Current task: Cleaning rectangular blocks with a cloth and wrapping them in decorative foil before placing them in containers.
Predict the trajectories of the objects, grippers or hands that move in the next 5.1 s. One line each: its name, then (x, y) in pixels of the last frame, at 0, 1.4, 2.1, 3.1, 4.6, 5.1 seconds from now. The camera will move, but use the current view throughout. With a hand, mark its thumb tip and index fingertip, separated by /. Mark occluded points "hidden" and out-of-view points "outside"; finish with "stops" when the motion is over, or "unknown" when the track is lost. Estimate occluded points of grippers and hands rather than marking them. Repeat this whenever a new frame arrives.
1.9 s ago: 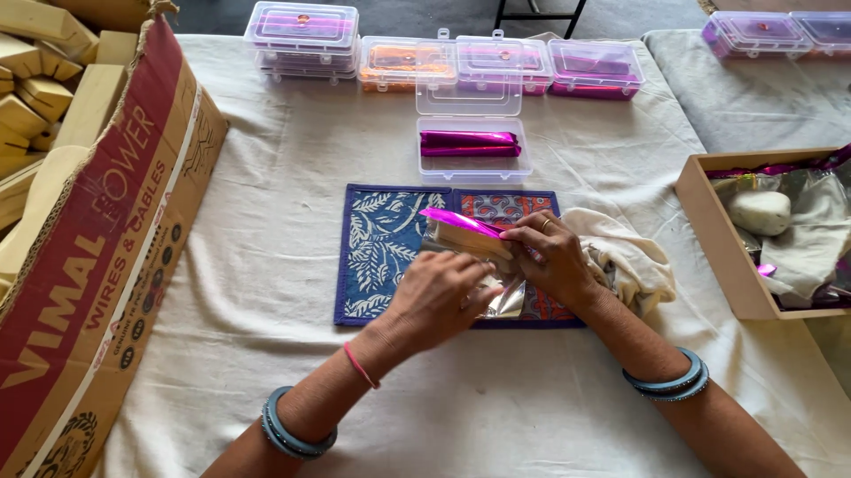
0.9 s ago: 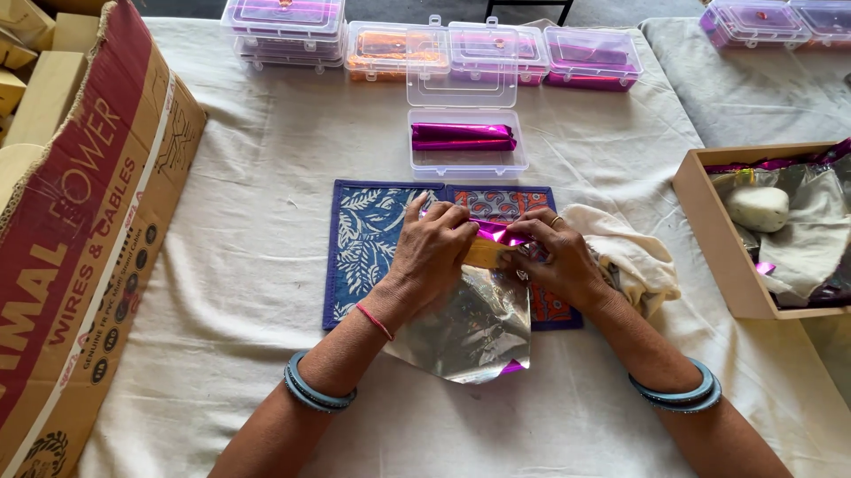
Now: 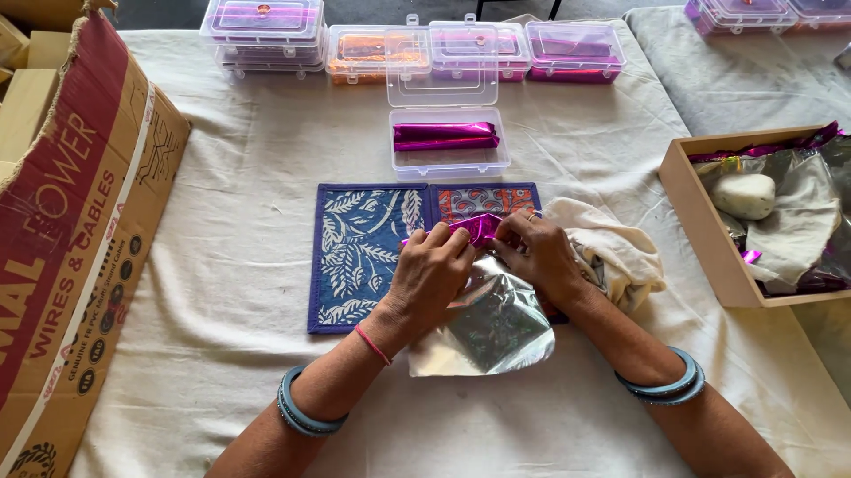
magenta and silver foil sheet: (479, 295) (462, 283) (467, 282) (460, 292) (454, 297) (453, 294)
left hand: (467, 266)/(463, 255) (474, 259)/(465, 240) (452, 273)/(454, 258) (441, 259)/(444, 243) (434, 253)/(434, 247) (434, 257)/(431, 248)
right hand: (495, 244)/(501, 232) (483, 250)/(489, 212) (503, 254)/(501, 235) (494, 269)/(492, 256) (481, 258)/(495, 250) (484, 254)/(488, 238)

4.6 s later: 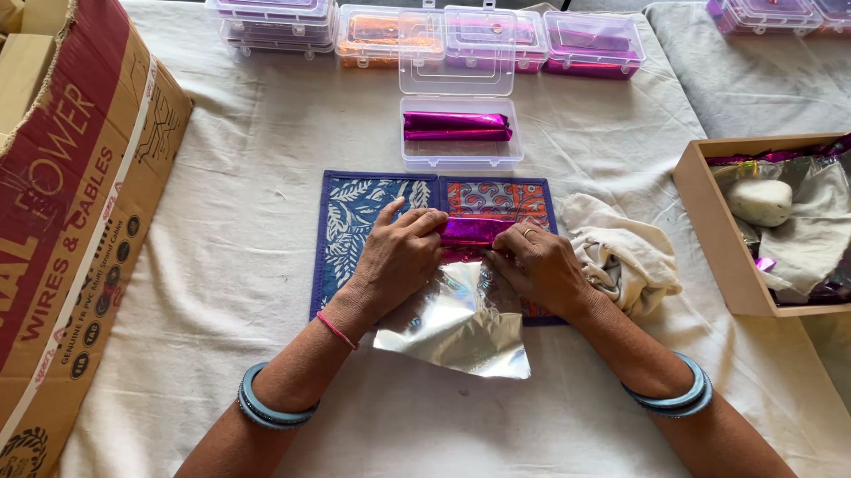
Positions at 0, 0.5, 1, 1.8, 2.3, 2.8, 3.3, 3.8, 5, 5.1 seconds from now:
left hand: (439, 249)/(439, 242) (439, 253)/(437, 244) (439, 252)/(435, 247) (439, 251)/(441, 240) (439, 251)/(440, 241) (427, 250)/(416, 244) (417, 234)/(409, 216) (404, 229)/(397, 215) (428, 252)/(433, 217) (429, 252)/(433, 217)
right hand: (488, 257)/(503, 249) (491, 253)/(496, 236) (496, 238)/(498, 212) (487, 249)/(486, 217) (483, 252)/(483, 215) stops

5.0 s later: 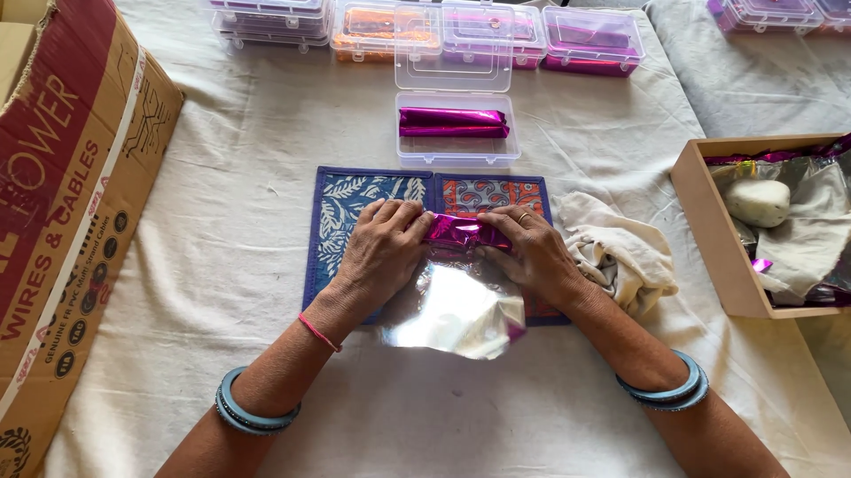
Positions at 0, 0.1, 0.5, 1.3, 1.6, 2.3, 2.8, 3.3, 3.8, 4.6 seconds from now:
right hand: (480, 253)/(481, 215) (480, 253)/(480, 215) (479, 252)/(478, 215) (476, 254)/(478, 217) (477, 255)/(479, 218) (481, 254)/(482, 214) (489, 252)/(481, 214) (458, 248)/(454, 212) (481, 257)/(475, 214) (475, 250)/(475, 213)

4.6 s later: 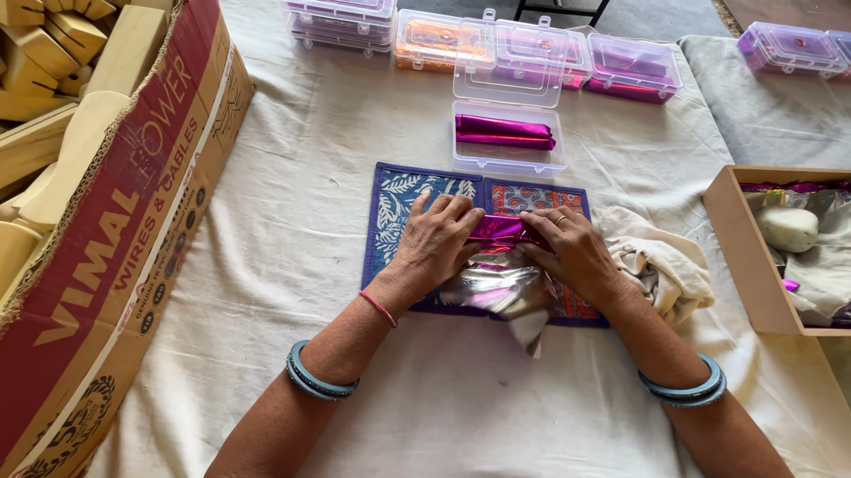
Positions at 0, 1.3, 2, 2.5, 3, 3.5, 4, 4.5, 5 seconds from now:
left hand: (478, 249)/(478, 210) (460, 252)/(461, 202) (453, 253)/(458, 209) (458, 251)/(457, 212) (455, 249)/(457, 209) (464, 250)/(460, 213) (462, 249)/(465, 223) (453, 254)/(467, 225) (466, 262)/(471, 225)
right hand: (520, 248)/(523, 214) (519, 249)/(522, 218) (518, 249)/(523, 217) (516, 249)/(522, 217) (516, 249)/(522, 217) (515, 256)/(525, 226) (521, 255)/(522, 232) (511, 261)/(514, 239) (511, 263)/(517, 232)

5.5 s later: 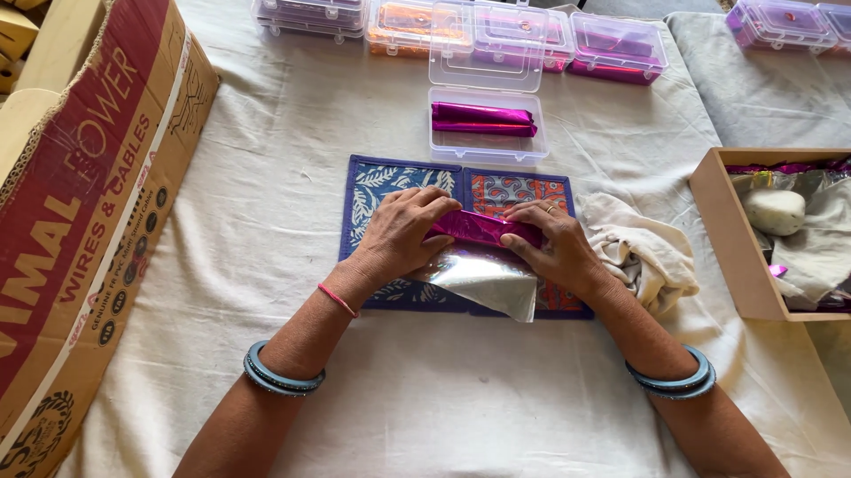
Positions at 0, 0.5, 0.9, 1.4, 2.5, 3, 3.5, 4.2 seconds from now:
magenta and silver foil sheet: (480, 254) (493, 246) (481, 231) (476, 229) stops
left hand: (454, 244)/(458, 206) (483, 274)/(486, 239) (505, 333)/(510, 294) (512, 334)/(520, 292) (513, 328)/(519, 286) stops

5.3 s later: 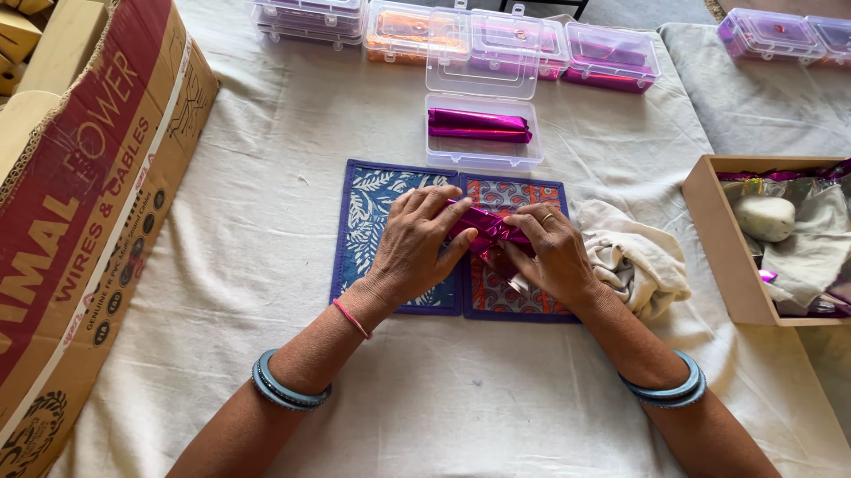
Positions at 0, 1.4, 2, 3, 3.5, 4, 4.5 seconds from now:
left hand: (473, 233)/(465, 202) (455, 241)/(461, 230) (458, 241)/(461, 232) (458, 240)/(463, 226) stops
right hand: (506, 245)/(509, 220) (501, 258)/(503, 238) (492, 259)/(499, 241) (494, 255)/(498, 236) stops

